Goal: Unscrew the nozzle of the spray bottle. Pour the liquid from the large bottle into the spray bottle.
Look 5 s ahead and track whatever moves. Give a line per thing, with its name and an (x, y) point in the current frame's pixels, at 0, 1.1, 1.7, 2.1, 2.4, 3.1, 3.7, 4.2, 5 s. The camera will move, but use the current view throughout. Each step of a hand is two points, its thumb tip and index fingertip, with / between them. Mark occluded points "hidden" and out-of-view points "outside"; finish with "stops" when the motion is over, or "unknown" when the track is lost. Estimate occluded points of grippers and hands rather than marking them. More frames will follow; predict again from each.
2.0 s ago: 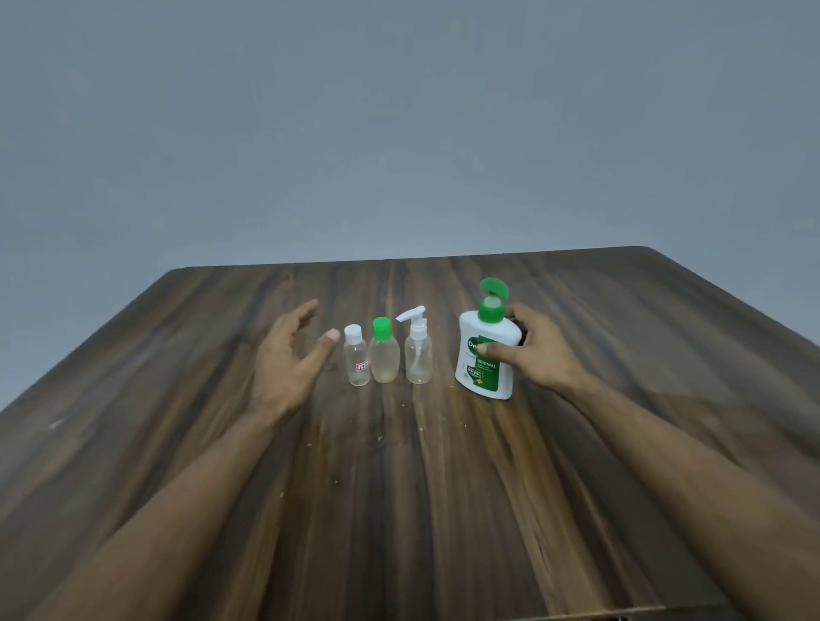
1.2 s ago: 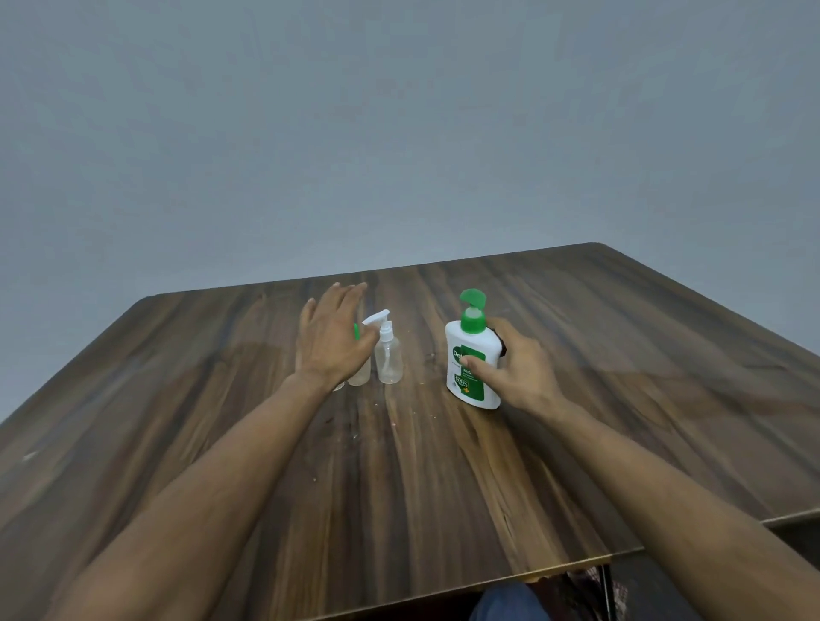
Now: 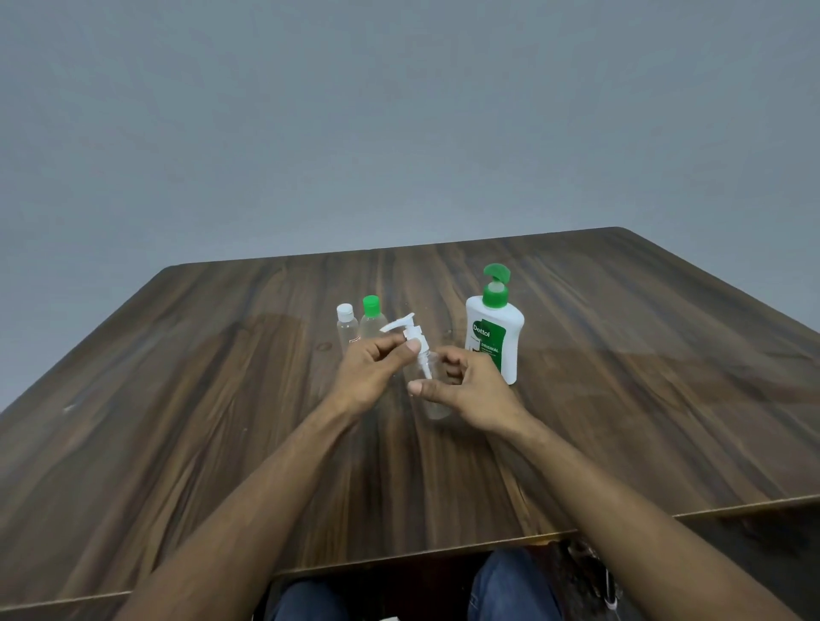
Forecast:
clear spray bottle: (434, 388) (439, 381) (433, 379) (437, 378) (439, 382) (454, 373) (446, 357) (446, 352) (446, 342)
white spray nozzle with tube: (416, 342) (414, 341) (420, 335) (424, 335) (398, 310) (393, 377) (360, 378) stops
left hand: (416, 344)/(427, 346) (432, 335)/(420, 337) (424, 341)/(430, 324) (419, 341)/(427, 326) (406, 306)/(404, 308) (404, 386)/(387, 389) (459, 379)/(453, 346) (463, 364)/(453, 332) (461, 356)/(452, 321)
right hand: (410, 386)/(413, 363) (402, 385)/(419, 342) (407, 384)/(422, 348) (411, 382)/(425, 343) (411, 387)/(425, 361) (434, 381)/(446, 357) (431, 356)/(429, 345) (485, 328)/(492, 297) (454, 348)/(480, 301)

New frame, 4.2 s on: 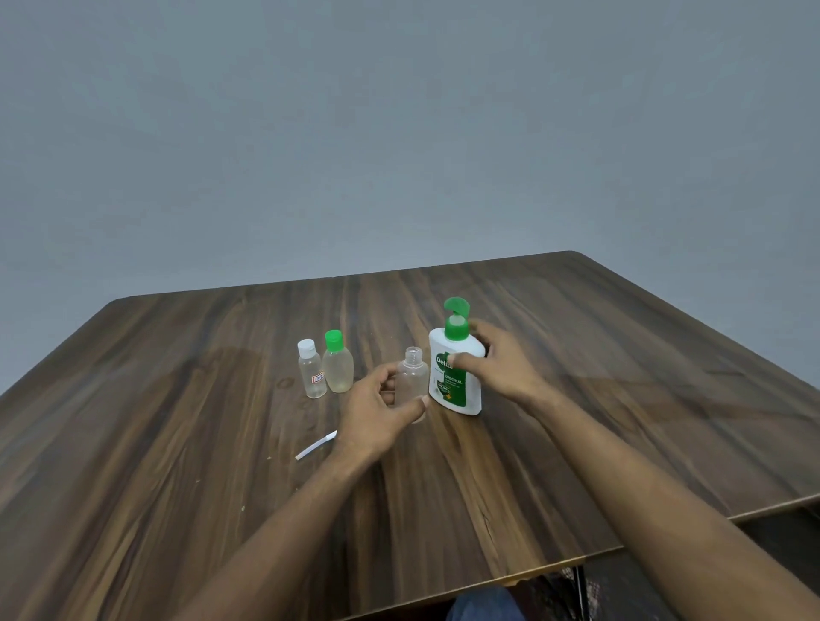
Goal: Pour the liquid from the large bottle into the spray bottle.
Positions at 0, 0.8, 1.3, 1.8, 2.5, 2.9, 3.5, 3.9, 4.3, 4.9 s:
white Dettol bottle with green pump: (456, 365) (448, 375) stops
clear spray bottle: (411, 384) (409, 373) (414, 352) (421, 355) stops
left hand: (427, 400)/(417, 368) (425, 393)/(415, 358) (427, 371)/(423, 339) (435, 371)/(431, 339) stops
right hand: (448, 362)/(455, 329) (419, 382)/(443, 333) (435, 268)/(430, 290) (424, 309)/(427, 328) (432, 320)/(432, 337) (430, 319)/(430, 339) (426, 318)/(431, 340) (420, 316)/(428, 339) (413, 313)/(425, 341) (411, 311)/(423, 338)

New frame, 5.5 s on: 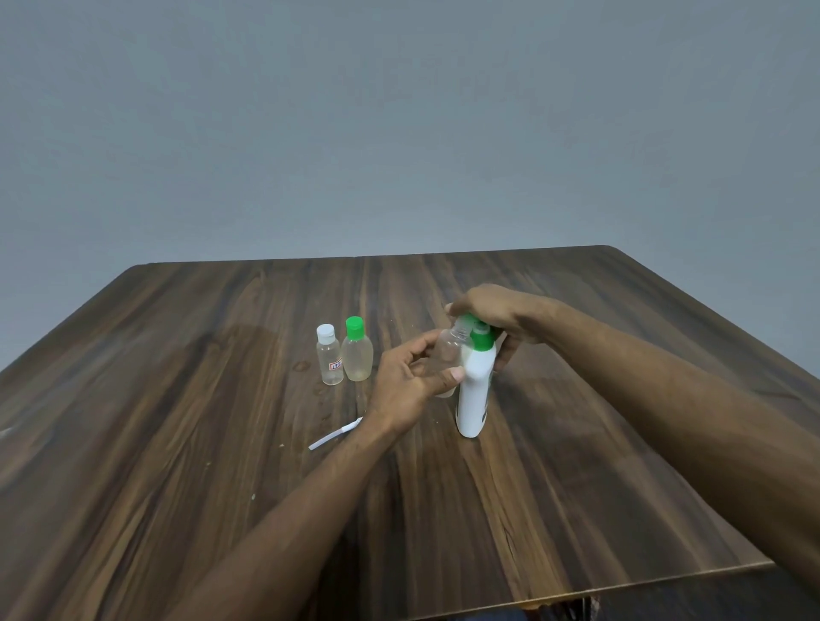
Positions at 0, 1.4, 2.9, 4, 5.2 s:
right hand: (448, 308)/(455, 335) (443, 300)/(455, 331) (445, 305)/(455, 334) (438, 299)/(454, 333) (430, 293)/(455, 331)

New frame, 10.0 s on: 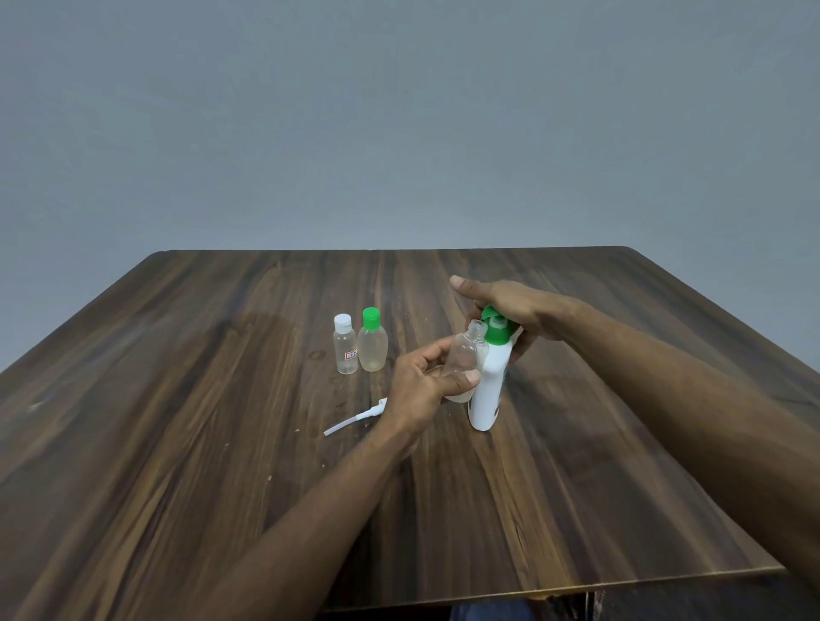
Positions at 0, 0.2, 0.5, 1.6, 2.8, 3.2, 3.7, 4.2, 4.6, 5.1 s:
right hand: (449, 278)/(469, 328) (452, 287)/(469, 332) (451, 279)/(467, 329) (465, 300)/(469, 321) (450, 294)/(468, 320) (443, 290)/(469, 318) (442, 277)/(466, 321) stops

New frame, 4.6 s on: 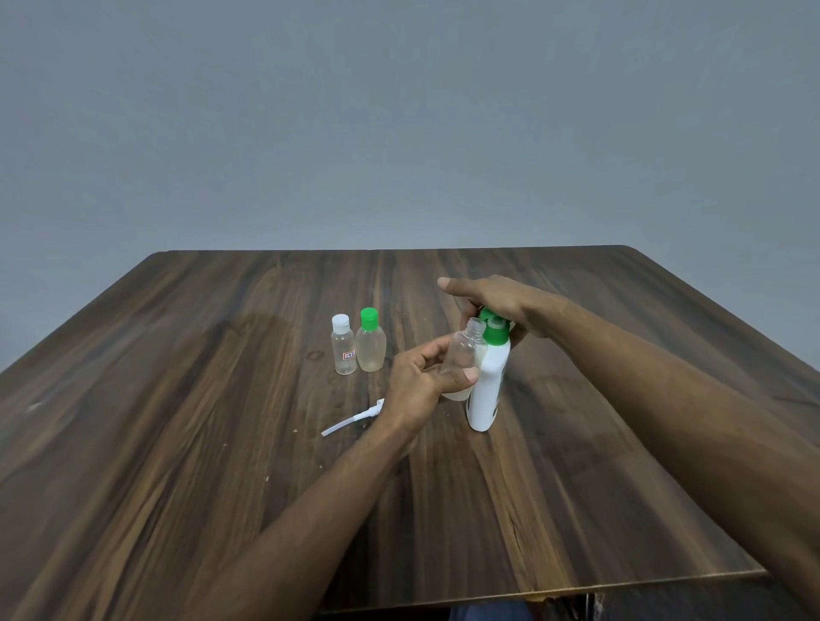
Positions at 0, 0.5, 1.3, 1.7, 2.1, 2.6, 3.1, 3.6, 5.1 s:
right hand: (437, 281)/(468, 316) (436, 276)/(467, 319) (437, 284)/(469, 314) (437, 279)/(464, 322) (436, 277)/(467, 317) (436, 277)/(465, 320) (437, 279)/(464, 320) (437, 282)/(464, 321) (445, 299)/(461, 321)

